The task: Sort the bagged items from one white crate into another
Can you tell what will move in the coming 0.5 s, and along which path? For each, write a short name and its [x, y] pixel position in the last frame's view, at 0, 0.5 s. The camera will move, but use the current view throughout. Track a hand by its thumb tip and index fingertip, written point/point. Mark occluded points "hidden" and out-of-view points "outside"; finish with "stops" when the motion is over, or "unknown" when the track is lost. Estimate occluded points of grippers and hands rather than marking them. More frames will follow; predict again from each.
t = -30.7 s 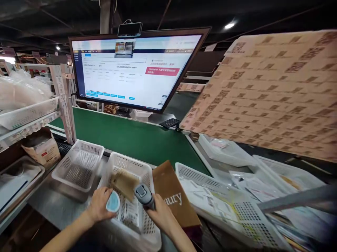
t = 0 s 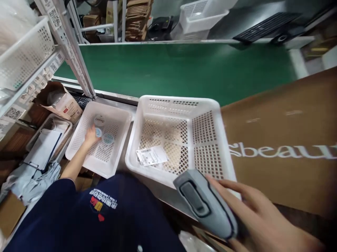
round tub with blue lid: [98, 132] [151, 143]
left hand: [101, 137]/[97, 126] [144, 143]/[146, 120]

